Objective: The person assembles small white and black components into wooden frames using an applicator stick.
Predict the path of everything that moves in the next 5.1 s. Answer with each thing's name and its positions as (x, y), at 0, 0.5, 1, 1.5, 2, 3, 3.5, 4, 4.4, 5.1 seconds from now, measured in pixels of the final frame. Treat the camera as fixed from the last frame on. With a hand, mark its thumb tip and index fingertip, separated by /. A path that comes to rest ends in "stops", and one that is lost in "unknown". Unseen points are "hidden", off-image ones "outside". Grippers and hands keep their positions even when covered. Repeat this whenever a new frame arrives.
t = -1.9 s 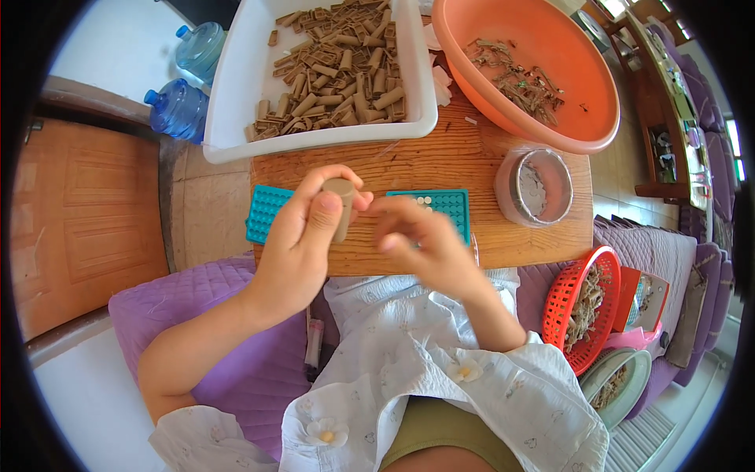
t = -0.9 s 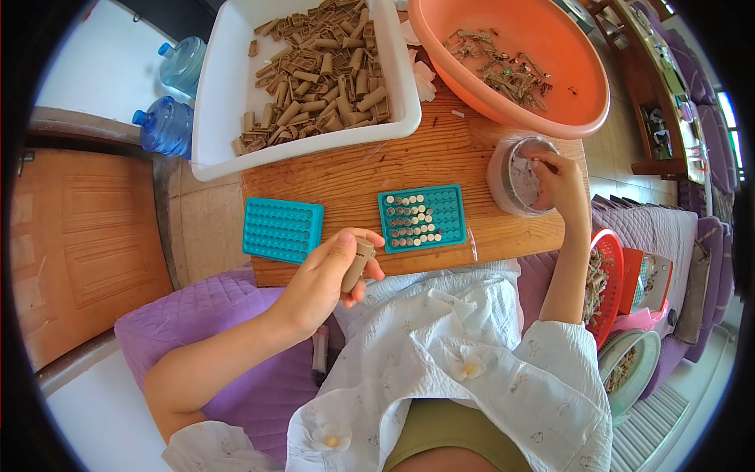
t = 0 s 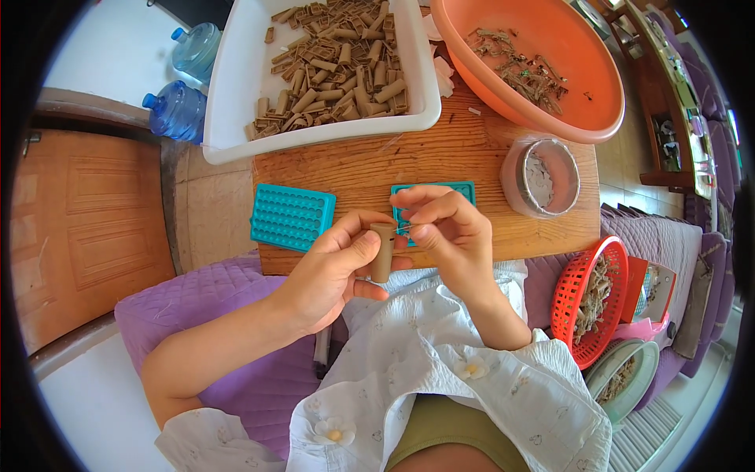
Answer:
brown cylindrical casing: (381, 251) (375, 242) (377, 241) (367, 241) (366, 241) (577, 229) hidden hidden hidden hidden
brown half-shell with compartments: hidden hidden hidden hidden hidden hidden hidden hidden (333, 177) (373, 238)
small clear plastic tab: (403, 229) (388, 225) (389, 225) hidden hidden hidden hidden hidden hidden hidden
left hand: (375, 227)/(392, 224) (363, 216)/(386, 221) (365, 215)/(389, 219) (363, 217)/(379, 222) (358, 213)/(376, 214) (356, 211)/(366, 198) (372, 237)/(382, 230) (382, 239)/(390, 231) (331, 191)/(342, 177) (366, 235)/(381, 217)
right hand: (412, 227)/(417, 217) (400, 227)/(403, 224) (397, 226)/(403, 222) (385, 231)/(388, 228) (389, 221)/(393, 223) (586, 236)/(588, 227) (532, 184)/(526, 157) (356, 78)/(348, 81) (378, 189)/(359, 172) (586, 94)/(588, 92)

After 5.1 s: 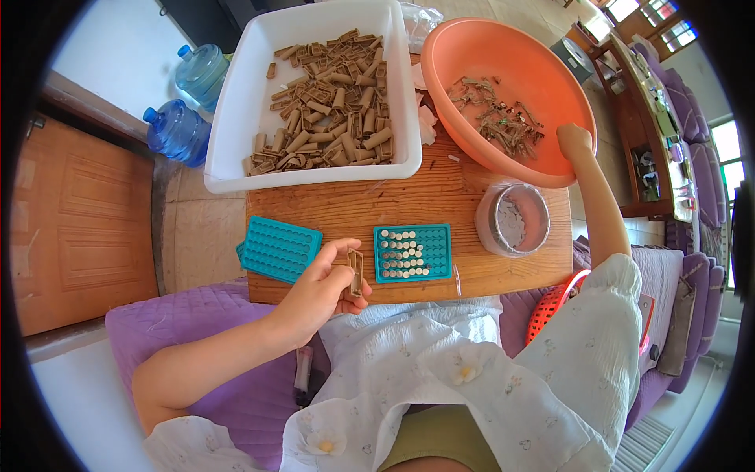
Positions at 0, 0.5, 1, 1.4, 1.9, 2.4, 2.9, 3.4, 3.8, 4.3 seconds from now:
brown half-shell with compartments: (355, 274) (358, 290) (353, 256) (349, 256) (350, 254) (343, 243) (335, 242) (357, 253) (361, 256) (361, 272)
small LED circuit module with wires: hidden (568, 86) (403, 229) (368, 255) (360, 260) (340, 239) (333, 235) (355, 256) (361, 257) (363, 262)
left hand: (349, 271)/(362, 256) (355, 289)/(370, 269) (357, 271)/(361, 233) (361, 280)/(358, 231) (362, 282)/(359, 231) (338, 247)/(348, 217) (323, 231)/(335, 211) (355, 264)/(363, 237) (357, 264)/(369, 242) (361, 261)/(369, 248)
right hand: (560, 136)/(563, 134) (576, 88)/(567, 80) (416, 231)/(411, 220) (375, 266)/(381, 258) (365, 271)/(372, 265) (363, 267)/(367, 248) (349, 271)/(356, 233) (345, 264)/(354, 237) (362, 267)/(356, 244) (425, 246)/(425, 234)

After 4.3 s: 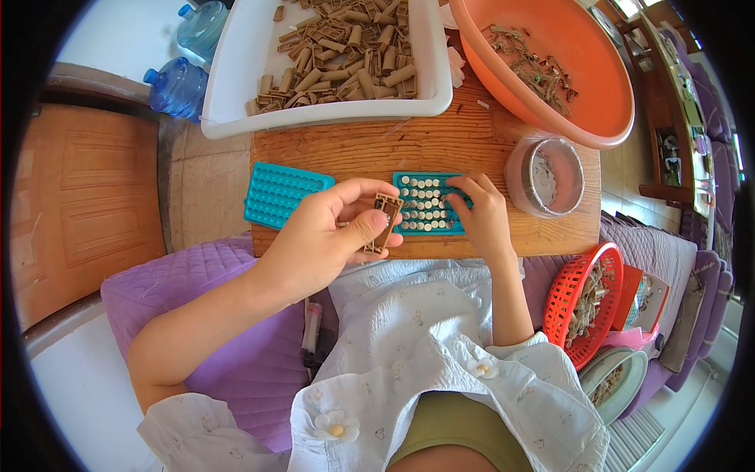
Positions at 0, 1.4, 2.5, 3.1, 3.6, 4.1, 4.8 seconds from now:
brown half-shell with compartments: (382, 222) (381, 228) (378, 238) (395, 239) (395, 238) (384, 228) (390, 226)
small LED circuit module with wires: (385, 210) (383, 220) (379, 226) (396, 236) (396, 233) (384, 229) (390, 226)
silver button battery: hidden hidden hidden (441, 225) (421, 234) hidden hidden
left hand: (382, 208)/(392, 193) (380, 232)/(395, 213) (386, 236)/(395, 222) (390, 248)/(406, 233) (396, 248)/(405, 226) (383, 241)/(386, 214) (404, 238)/(404, 220)
right hand: (452, 197)/(452, 184) (463, 224)/(461, 209) (398, 242)/(396, 231) (448, 233)/(451, 222) (421, 233)/(433, 227) (396, 238)/(404, 232) (400, 244)/(379, 178)

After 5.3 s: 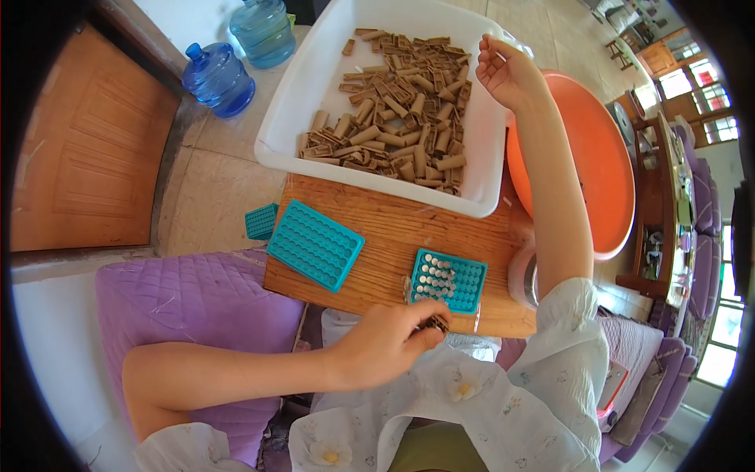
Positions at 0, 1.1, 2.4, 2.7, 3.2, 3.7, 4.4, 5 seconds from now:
brown half-shell with compartments: (433, 323) (421, 314) (413, 303) (413, 292) (412, 247) (413, 258) (434, 277) (420, 275)
small LED circuit module with wires: (434, 323) (423, 311) hidden (414, 285) (414, 247) (418, 263) (440, 282) hidden
brown half-shell cover: hidden hidden (407, 57) (476, 180) (474, 220) (423, 259) (443, 277) (421, 288)
left hand: (438, 334)/(440, 322) (432, 316)/(433, 307) (424, 307)/(429, 296) (402, 287)/(417, 272) (410, 256)/(420, 226) (416, 273)/(424, 237) (432, 291)/(446, 254) (435, 306)/(445, 258)
right hand: (486, 36)/(474, 35) (371, 131)/(357, 124) (426, 66)/(418, 55) (484, 187)/(487, 175) (477, 240)/(484, 224) (414, 286)/(427, 263) (424, 299)/(442, 276) (403, 295)/(425, 273)

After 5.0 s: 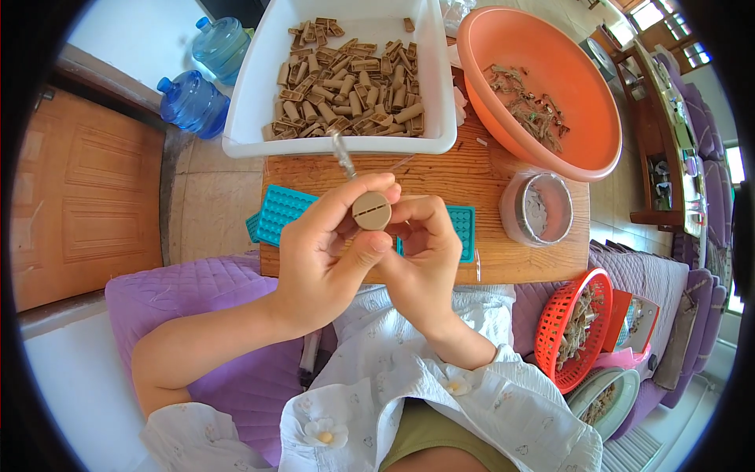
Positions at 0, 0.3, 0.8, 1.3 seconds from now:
brown half-shell with compartments: (369, 204) (381, 222) (389, 244) (382, 219)
brown half-shell cover: (374, 217) (377, 234) (387, 253) (382, 223)
left hand: (384, 228)/(385, 178) (400, 250)/(391, 215) (406, 271)/(405, 223) (367, 196)/(381, 205)
right hand: (362, 232)/(383, 207) (335, 253)/(336, 245) (360, 262)/(364, 232) (396, 225)/(380, 252)

